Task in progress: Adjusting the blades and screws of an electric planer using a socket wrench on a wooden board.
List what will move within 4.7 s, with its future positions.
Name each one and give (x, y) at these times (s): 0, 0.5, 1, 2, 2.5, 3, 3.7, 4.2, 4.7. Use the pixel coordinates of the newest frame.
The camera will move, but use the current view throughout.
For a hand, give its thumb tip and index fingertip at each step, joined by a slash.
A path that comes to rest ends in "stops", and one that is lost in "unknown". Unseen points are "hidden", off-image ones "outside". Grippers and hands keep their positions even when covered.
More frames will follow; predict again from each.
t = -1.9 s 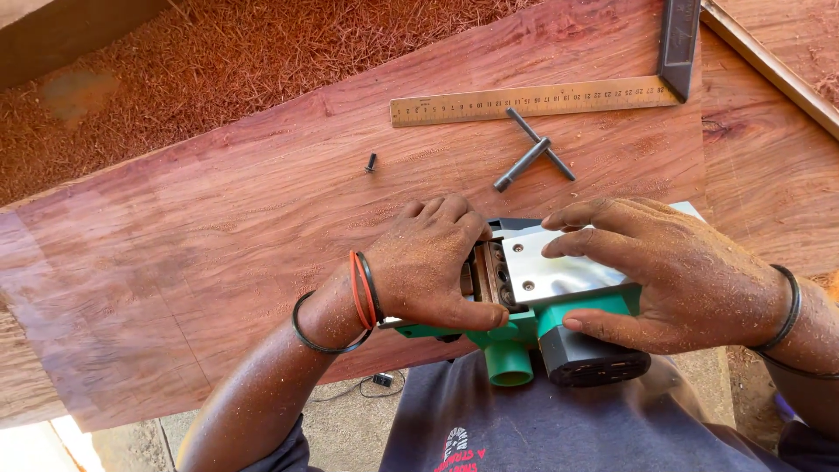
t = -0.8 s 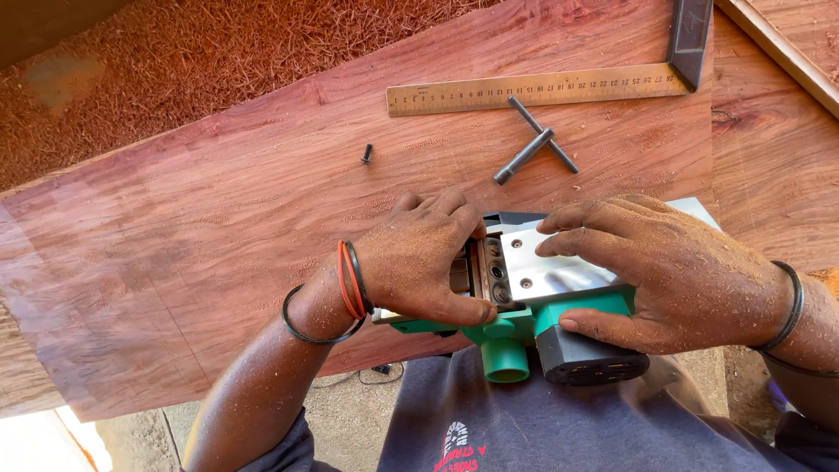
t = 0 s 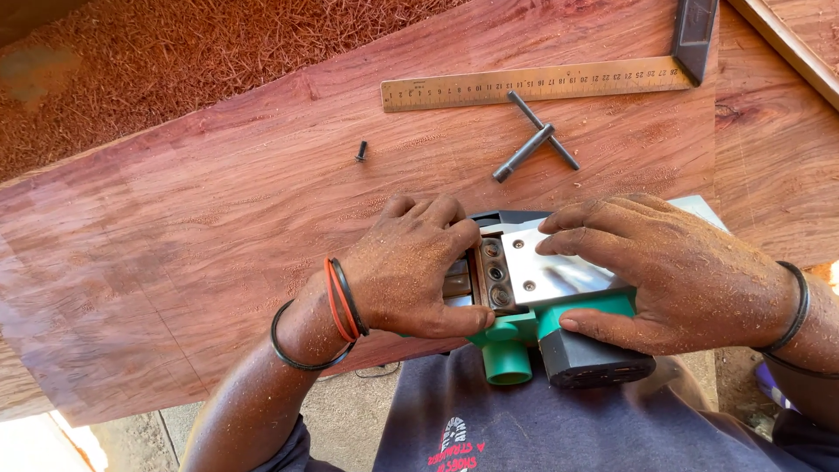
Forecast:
green electric planer: (551, 283) (545, 282) (546, 286) (537, 288) (534, 285) (532, 284) (532, 283) (534, 280) (534, 276)
left hand: (485, 328)/(469, 246) (481, 319)/(480, 232) (493, 326)/(480, 283) (485, 310)/(491, 282) (477, 319)/(483, 298) (488, 311)/(463, 310) (486, 310)/(470, 307) (488, 304)/(463, 309) (476, 319)/(499, 303)
right hand: (568, 329)/(546, 247) (564, 323)/(545, 245) (561, 325)/(540, 249) (559, 317)/(539, 249) stops

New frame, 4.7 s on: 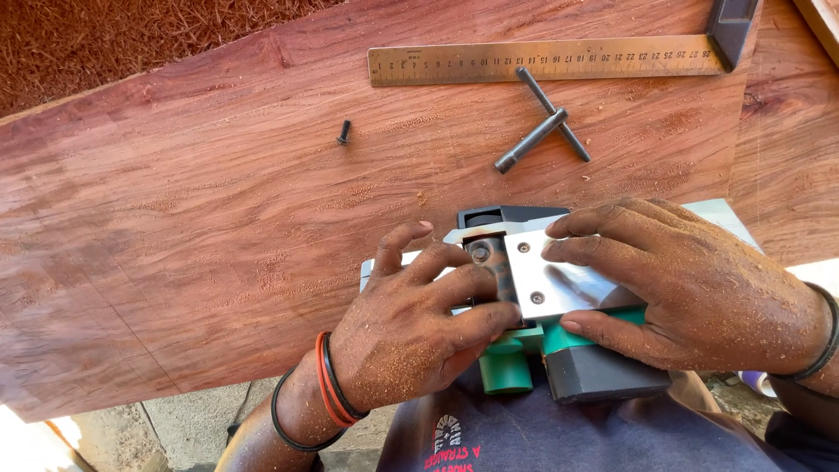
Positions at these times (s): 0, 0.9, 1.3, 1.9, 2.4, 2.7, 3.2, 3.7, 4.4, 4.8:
green electric planer: (553, 288) (550, 289) (547, 293) (544, 291) (545, 290) (545, 290) (548, 291) (548, 293) (547, 302) (543, 305)
left hand: (486, 335)/(515, 321) (483, 333)/(497, 331) (475, 339)/(487, 334) (482, 341)/(480, 331) (485, 341)/(477, 333) (486, 346)/(480, 329) (498, 364)/(485, 322) (495, 363)/(507, 318) (498, 362)/(487, 329) (485, 364)/(470, 311)
right hand: (576, 331)/(557, 258) (579, 328)/(560, 252) (581, 332)/(558, 255) (579, 330)/(554, 253) (582, 333)/(560, 261) (582, 331)/(557, 261) (579, 331)/(557, 259) (580, 331)/(554, 262) (558, 351)/(525, 290) (509, 339)/(492, 310)

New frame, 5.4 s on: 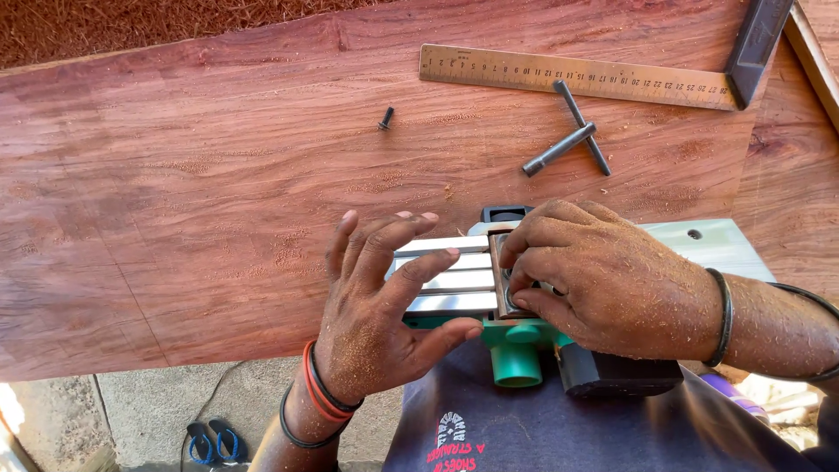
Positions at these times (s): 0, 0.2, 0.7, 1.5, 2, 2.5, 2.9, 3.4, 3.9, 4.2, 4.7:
left hand: (482, 329)/(453, 251) (486, 335)/(458, 254) (487, 338)/(456, 252) (488, 342)/(466, 243) (516, 333)/(503, 211) (511, 329)/(491, 215) (511, 330)/(489, 203) (512, 329)/(488, 202) (510, 330)/(488, 199) (508, 327)/(489, 215) (504, 328)/(487, 216)
right hand: (521, 308)/(524, 293) (526, 307)/(518, 293) (503, 253)/(511, 231) (522, 315)/(511, 296) (552, 324)/(542, 304) (560, 330)/(535, 302) stops

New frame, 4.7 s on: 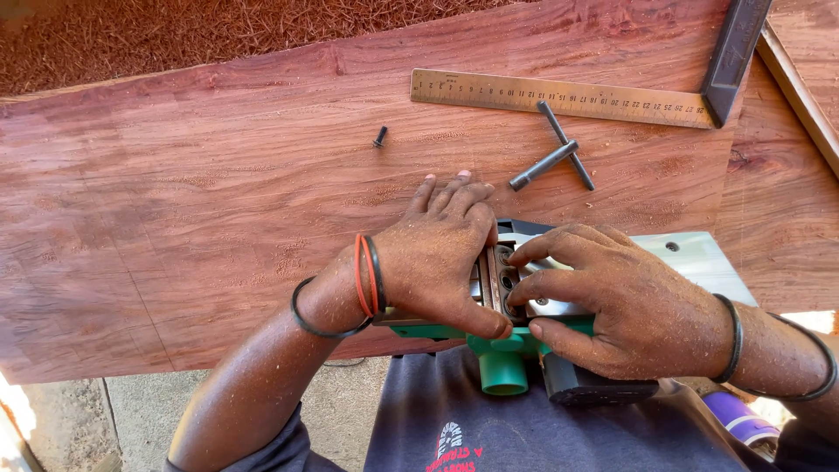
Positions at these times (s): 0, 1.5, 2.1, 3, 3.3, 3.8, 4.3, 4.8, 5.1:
green electric planer: (557, 298) (546, 322) stops
left hand: (493, 334)/(478, 228) (494, 369)/(504, 337) (467, 383)/(440, 343) (423, 365)/(395, 338) (418, 362)/(391, 337) (290, 269)/(264, 257) (295, 260)/(269, 249) stops
right hand: (545, 333)/(525, 310) (497, 271)/(495, 264) (497, 266)/(503, 263) (498, 270)/(503, 263) (497, 270)/(499, 263) (491, 274)/(503, 266) (493, 267)/(496, 254) (484, 275)/(483, 259) (481, 273)/(487, 255)

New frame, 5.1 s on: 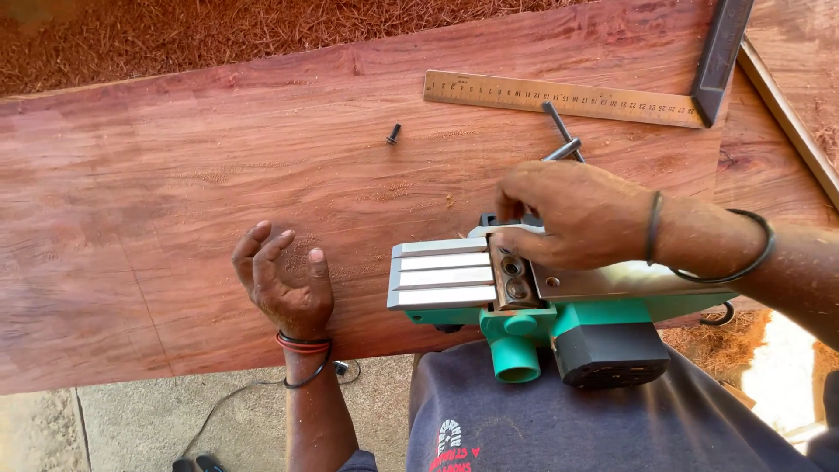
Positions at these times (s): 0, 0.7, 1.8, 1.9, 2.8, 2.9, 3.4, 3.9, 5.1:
small black bolt: (506, 244) (512, 239) (511, 236) (515, 238) (505, 243) (505, 242) (501, 242) (506, 238) (492, 169)
right hand: (496, 252)/(499, 236) (509, 242)/(506, 240) (513, 239)/(511, 227) (524, 241)/(502, 235) (513, 245)/(497, 227) (521, 239)/(508, 232) (512, 239)/(504, 226) (524, 241)/(507, 222) (521, 286)/(518, 270)

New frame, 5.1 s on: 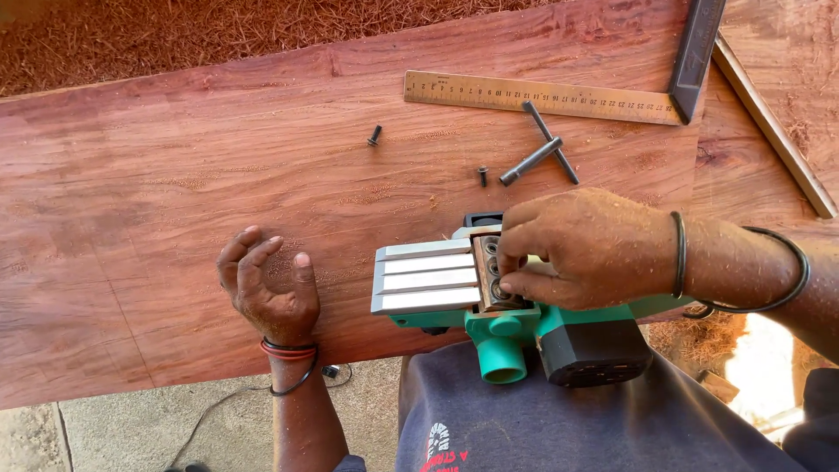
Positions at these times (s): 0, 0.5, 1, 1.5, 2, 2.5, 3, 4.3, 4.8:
small black bolt: (482, 176) (482, 176) hidden hidden hidden (449, 211) (375, 124) stops
left hand: (302, 252)/(280, 243) (299, 252)/(279, 242) (396, 211)/(395, 193) (446, 228)/(462, 214) (454, 216)/(465, 217) (449, 214)/(446, 210) (367, 120)/(371, 113) (245, 202)/(232, 193) (245, 203)/(232, 195)

